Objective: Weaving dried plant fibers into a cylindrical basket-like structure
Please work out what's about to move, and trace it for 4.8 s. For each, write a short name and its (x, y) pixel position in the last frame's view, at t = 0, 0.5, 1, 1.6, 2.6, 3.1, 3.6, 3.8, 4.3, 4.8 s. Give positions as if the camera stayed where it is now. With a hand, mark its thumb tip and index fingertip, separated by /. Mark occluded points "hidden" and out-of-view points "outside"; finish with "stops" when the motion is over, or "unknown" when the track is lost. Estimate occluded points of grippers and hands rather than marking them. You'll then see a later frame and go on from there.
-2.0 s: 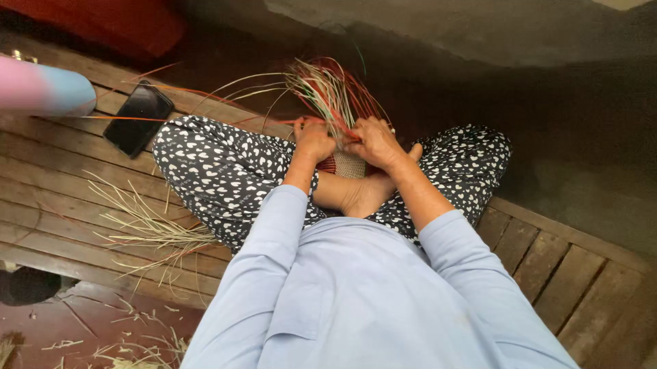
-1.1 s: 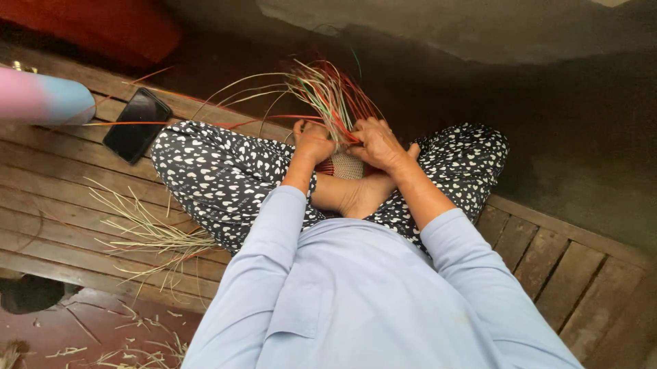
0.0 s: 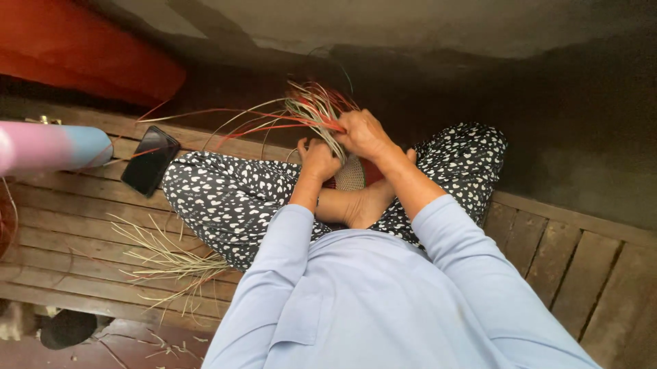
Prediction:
right hand: (333, 138)/(341, 134) (343, 153)/(349, 146) (340, 140)/(347, 137) (346, 151)/(355, 147) (350, 147)/(360, 143) (344, 135)/(350, 130) (357, 161)/(363, 152) (350, 139)/(354, 135) (354, 152)/(360, 148) (349, 138)/(354, 134)

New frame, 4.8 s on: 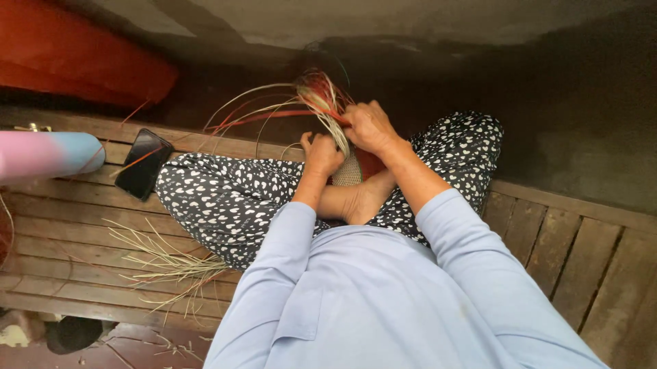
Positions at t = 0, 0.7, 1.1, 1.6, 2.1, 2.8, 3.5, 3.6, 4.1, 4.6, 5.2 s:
right hand: (342, 132)/(347, 127) (350, 144)/(360, 139) (351, 138)/(360, 134) (350, 145)/(358, 139) (349, 146)/(358, 140) (353, 140)/(361, 136) (356, 140)/(364, 137) (354, 141)/(363, 139) (354, 139)/(361, 135) (352, 129)/(357, 126) (356, 154)/(366, 147)

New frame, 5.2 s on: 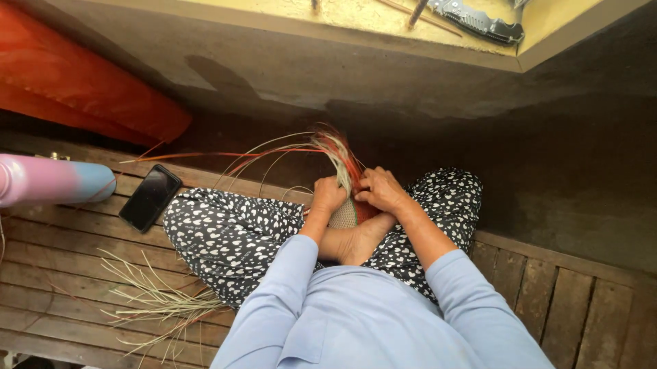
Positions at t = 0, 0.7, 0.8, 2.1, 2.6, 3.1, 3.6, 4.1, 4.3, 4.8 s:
left hand: (344, 186)/(342, 188) (337, 165)/(328, 163) (340, 164)/(335, 159) (348, 185)/(344, 183) (345, 181)/(341, 184) (347, 182)/(342, 183) (351, 184)/(344, 183) (352, 177)/(347, 181) (356, 179)/(349, 178) (356, 180)/(351, 183)
right hand: (353, 199)/(362, 194) (327, 203)/(334, 192) (328, 195)/(331, 189) (344, 169)/(348, 168) (352, 184)/(356, 178) (349, 185)/(356, 181) (347, 171)/(350, 169) (354, 186)/(359, 183) (354, 181)/(361, 180) (358, 179)/(361, 177)

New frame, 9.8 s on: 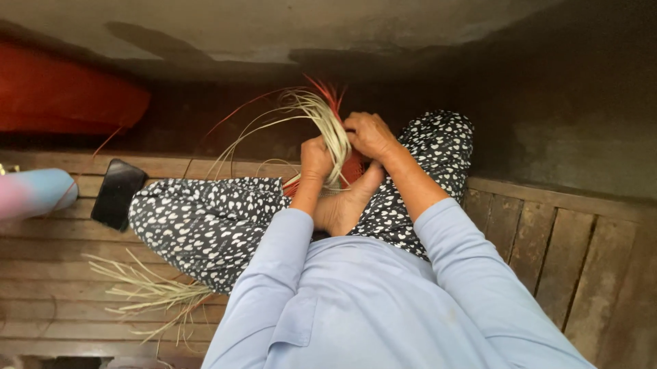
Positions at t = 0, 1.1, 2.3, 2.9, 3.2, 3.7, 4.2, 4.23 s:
red and cream woven fiber piece with long strands: (342, 152) (336, 152) (349, 152) (348, 140) (351, 145) (326, 149) stops
left hand: (336, 141)/(332, 148) (337, 138)/(334, 140) (353, 135)/(342, 140) (344, 128)/(344, 129) (343, 134)/(345, 134) (315, 114)/(316, 114) (334, 111)/(327, 98) (333, 111)/(326, 99)
right hand: (344, 134)/(344, 133) (344, 129)/(345, 127) (342, 125)/(349, 127) (352, 133)/(348, 128) (335, 107)/(333, 102) (305, 140)/(339, 88) (316, 146)/(327, 132) (317, 146)/(328, 136)

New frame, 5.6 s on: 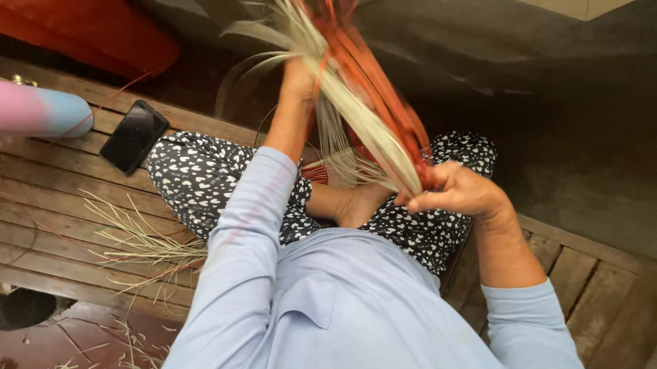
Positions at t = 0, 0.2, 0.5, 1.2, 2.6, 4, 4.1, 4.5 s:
left hand: (297, 31)/(287, 23) (294, 26)/(283, 18) (251, 6)/(238, 3) outside (328, 157)/(320, 155) (325, 145)/(320, 145) (329, 151)/(322, 146) (338, 152)/(328, 150)
right hand: (409, 211)/(400, 203) (421, 203)/(408, 198) (442, 265)/(426, 260) (456, 316)/(447, 317) (401, 175)/(402, 185) (378, 147)/(375, 145) stops

